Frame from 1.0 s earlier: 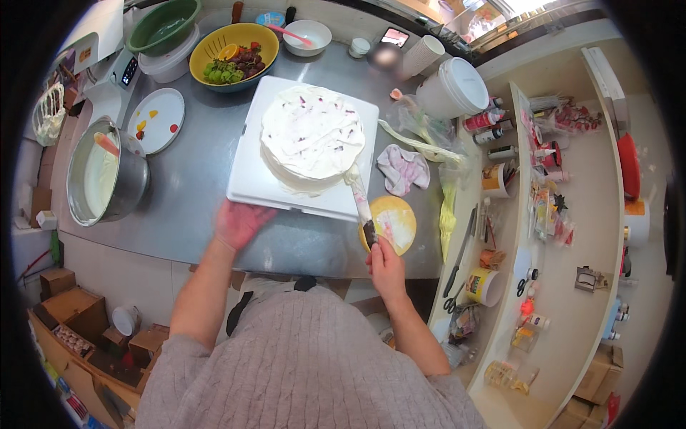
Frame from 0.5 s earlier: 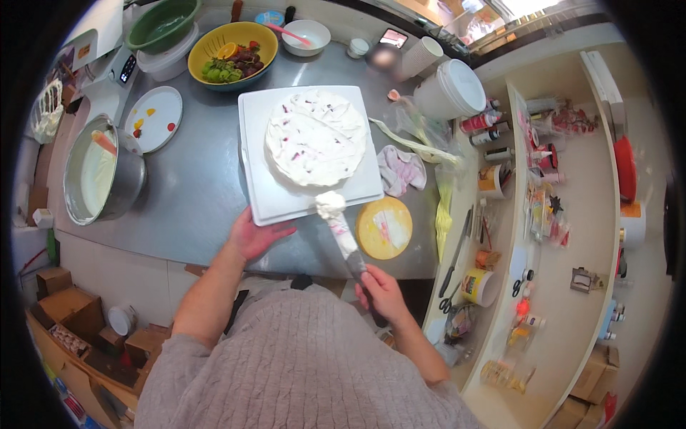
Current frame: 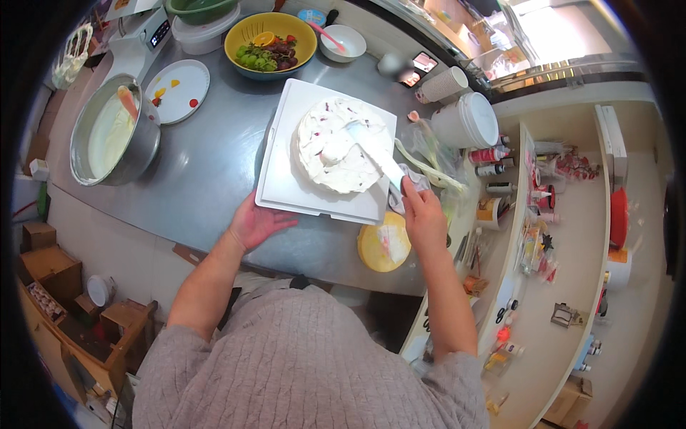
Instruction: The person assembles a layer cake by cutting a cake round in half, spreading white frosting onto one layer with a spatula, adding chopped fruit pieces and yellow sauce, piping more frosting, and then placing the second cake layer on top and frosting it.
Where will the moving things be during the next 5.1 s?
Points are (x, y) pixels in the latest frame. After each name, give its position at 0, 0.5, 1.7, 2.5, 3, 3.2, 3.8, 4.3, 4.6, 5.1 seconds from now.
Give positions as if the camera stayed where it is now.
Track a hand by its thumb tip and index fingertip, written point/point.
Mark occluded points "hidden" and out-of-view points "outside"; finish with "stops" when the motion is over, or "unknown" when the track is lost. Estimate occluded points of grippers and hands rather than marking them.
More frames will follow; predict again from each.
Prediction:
black-handled metal icing spatula: (386, 163) (382, 162) (334, 133) (347, 151) (444, 251) (391, 270) (421, 271) (406, 227) (434, 241) (450, 185)
round yellow sponge cake layer: (385, 241) (385, 241) (385, 241) (385, 241) (385, 241) (385, 241) (385, 241) (382, 243) (399, 250) (398, 183)
left hand: (260, 188)/(287, 187) (247, 177)/(279, 179) (264, 179)/(298, 180) (264, 176)/(300, 184) (230, 163)/(265, 166) (249, 189)/(268, 198) (352, 233)/(347, 231) (356, 248)/(354, 234) (373, 250)/(373, 236) (366, 157)/(363, 141)
right hand: (403, 206)/(400, 187) (412, 208)/(406, 185) (352, 136)/(349, 130) (371, 161)/(349, 150) (444, 279)/(445, 266) (394, 294)/(399, 283) (416, 278)/(416, 272) (402, 235)/(399, 234) (421, 250)/(417, 245) (436, 190)/(426, 182)

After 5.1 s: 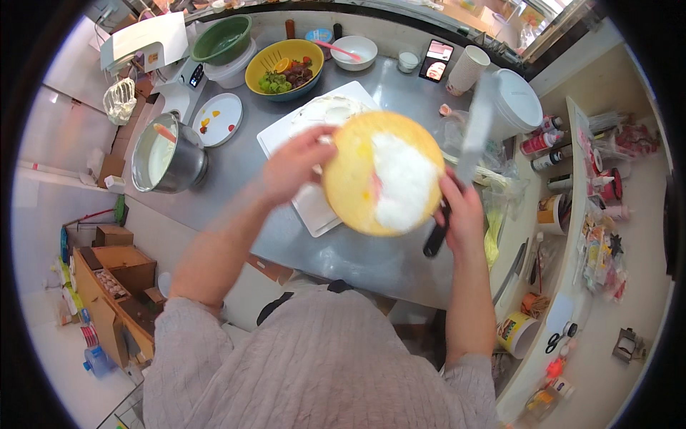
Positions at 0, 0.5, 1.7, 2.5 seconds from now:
black-handled metal icing spatula: (463, 172) (405, 116) (389, 124) (358, 123)
round yellow sponge cake layer: (383, 173) (339, 128) stops
left hand: (335, 149)/(345, 136) (302, 101)/(308, 99) (262, 176)/(266, 171) (290, 195)/(302, 185)
right hand: (443, 178)/(436, 172) (385, 117)/(385, 122) (412, 153)/(409, 134) (391, 146)/(386, 130)

